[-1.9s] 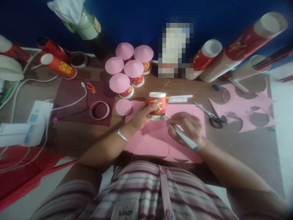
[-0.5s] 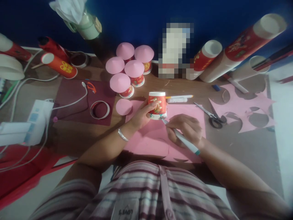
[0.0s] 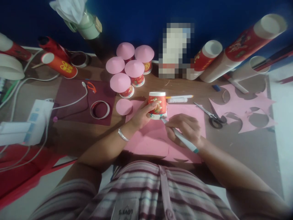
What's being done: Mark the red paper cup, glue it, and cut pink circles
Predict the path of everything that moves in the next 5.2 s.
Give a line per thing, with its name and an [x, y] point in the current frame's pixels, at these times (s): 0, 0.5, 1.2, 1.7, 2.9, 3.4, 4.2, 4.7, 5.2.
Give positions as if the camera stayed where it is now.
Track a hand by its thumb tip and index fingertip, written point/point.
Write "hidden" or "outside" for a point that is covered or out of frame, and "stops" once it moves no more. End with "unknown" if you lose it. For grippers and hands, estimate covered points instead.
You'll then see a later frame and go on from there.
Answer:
left hand: [157, 102]/[161, 100] [157, 102]/[163, 99] [157, 101]/[164, 100] [158, 102]/[164, 101] [155, 100]/[155, 99] [157, 102]/[159, 98] [157, 101]/[159, 100] [158, 102]/[160, 103] [159, 103]/[161, 102]
right hand: [167, 126]/[166, 128] [169, 123]/[169, 125] [167, 127]/[167, 130] [167, 125]/[166, 128] [166, 130]/[167, 134] [164, 131]/[164, 135] [168, 125]/[168, 126] stops

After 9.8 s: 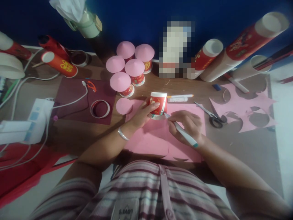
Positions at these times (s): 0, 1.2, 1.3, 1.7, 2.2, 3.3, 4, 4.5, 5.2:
white marker with green end: [182, 131] [181, 133] [181, 133] [181, 134] [181, 134] [182, 137] [181, 134] [184, 136] [179, 138]
right hand: [169, 119]/[170, 122] [168, 122]/[168, 124] [168, 122]/[168, 124] [167, 123]/[167, 125] [167, 123]/[167, 125] [168, 126]/[167, 128] [168, 122]/[167, 126] [170, 123]/[170, 127] [167, 125]/[166, 129]

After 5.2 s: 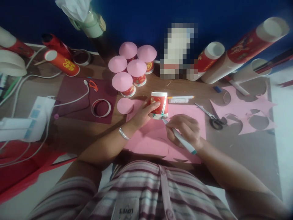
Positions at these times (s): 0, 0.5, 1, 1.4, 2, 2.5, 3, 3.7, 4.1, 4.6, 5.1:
white marker with green end: [180, 138] [179, 136] [178, 136] [187, 138] [183, 134] [182, 135] [179, 137] stops

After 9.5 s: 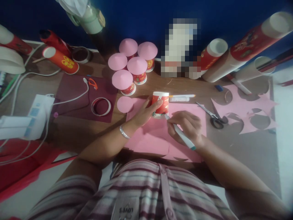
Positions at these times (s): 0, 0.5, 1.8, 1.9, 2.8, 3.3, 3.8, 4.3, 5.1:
right hand: [170, 120]/[169, 125] [169, 122]/[167, 127] [168, 122]/[167, 127] [169, 123]/[167, 128] [169, 124]/[167, 129] [170, 122]/[168, 128] [171, 124]/[170, 129] [169, 125]/[166, 130] [168, 123]/[166, 129]

